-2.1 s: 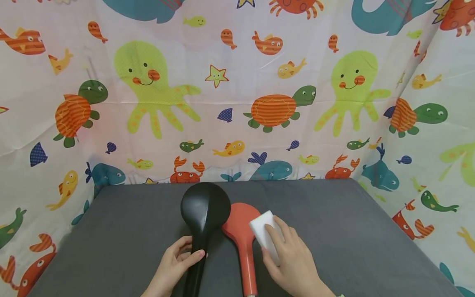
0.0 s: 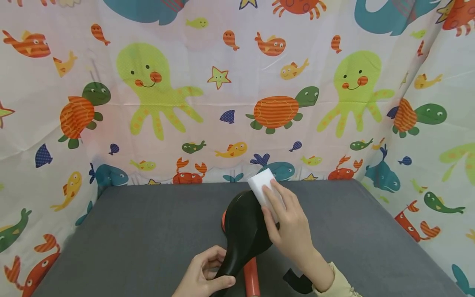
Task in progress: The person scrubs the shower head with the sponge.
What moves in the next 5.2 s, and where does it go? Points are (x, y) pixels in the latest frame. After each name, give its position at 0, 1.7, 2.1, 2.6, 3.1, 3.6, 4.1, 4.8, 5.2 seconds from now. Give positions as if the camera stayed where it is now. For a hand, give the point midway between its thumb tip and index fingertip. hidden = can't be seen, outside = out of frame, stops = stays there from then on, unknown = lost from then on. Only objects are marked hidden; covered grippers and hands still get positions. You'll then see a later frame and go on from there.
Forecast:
black shower head: (243, 234) (242, 219) (243, 229) (234, 226) (237, 215) (225, 221) (234, 226) (237, 229) (240, 230)
white sponge: (263, 188) (225, 248) (266, 184) (251, 206) (249, 210) (247, 214) (262, 195) (263, 191) (271, 199)
left hand: (235, 262) (231, 251) (232, 255) (231, 252) (230, 250) (230, 248) (231, 251) (231, 257) (231, 260)
right hand: (262, 200) (239, 256) (268, 201) (259, 221) unknown

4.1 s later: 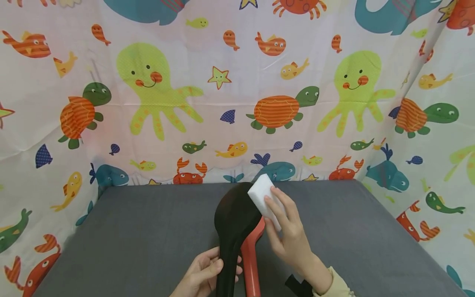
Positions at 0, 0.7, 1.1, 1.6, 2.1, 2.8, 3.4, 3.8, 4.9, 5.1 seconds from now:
black shower head: (235, 227) (237, 230) (240, 231) (245, 236) (238, 231) (247, 234) (249, 243) (241, 237) (225, 241) (233, 231)
white sponge: (263, 196) (263, 192) (271, 200) (277, 197) (273, 224) (286, 207) (275, 205) (272, 202) (240, 220) (262, 201)
left hand: (232, 252) (231, 257) (231, 261) (231, 265) (229, 260) (232, 254) (232, 258) (226, 253) (220, 244) (220, 246)
right hand: (263, 214) (269, 205) (276, 211) (283, 203) (281, 228) (290, 205) (282, 205) (275, 206) (248, 232) (259, 217)

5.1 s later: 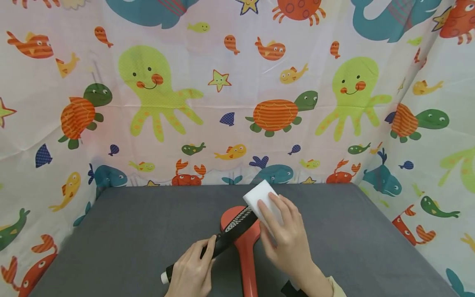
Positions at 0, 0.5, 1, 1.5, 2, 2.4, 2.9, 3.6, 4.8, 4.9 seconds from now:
black shower head: (232, 232) (224, 236) (223, 241) (245, 226) (241, 227) (233, 229) (237, 252) (249, 220) (230, 231) (227, 232)
white sponge: (260, 201) (242, 213) (240, 217) (282, 207) (264, 244) (251, 219) (228, 220) (226, 227) (255, 212) (243, 226)
left hand: (218, 247) (218, 244) (219, 246) (224, 245) (227, 243) (235, 253) (242, 268) (239, 267) (233, 255) (233, 254)
right hand: (258, 217) (243, 231) (245, 231) (282, 201) (272, 217) (252, 225) (239, 232) (234, 236) (254, 224) (247, 235)

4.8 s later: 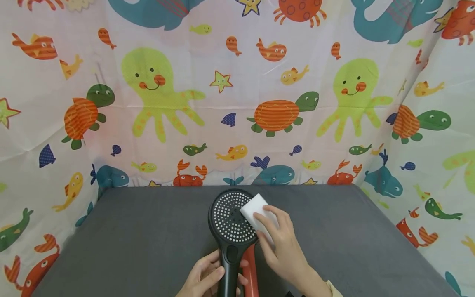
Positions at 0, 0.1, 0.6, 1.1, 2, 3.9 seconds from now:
black shower head: (232, 231) (228, 232) (232, 231) (224, 218) (222, 215) (208, 220)
white sponge: (256, 212) (244, 226) (253, 200) (227, 266) (233, 247) hidden
left hand: (235, 255) (234, 254) (232, 252) (222, 241) (220, 238) (217, 244)
right hand: (255, 224) (248, 235) (252, 212) (232, 273) (237, 262) unknown

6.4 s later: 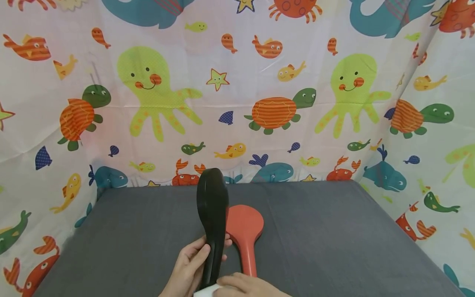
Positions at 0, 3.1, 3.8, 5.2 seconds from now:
black shower head: (214, 218) (210, 215) stops
white sponge: (207, 292) (217, 285) (227, 269) (232, 276)
right hand: outside (229, 292) (233, 271) (236, 274)

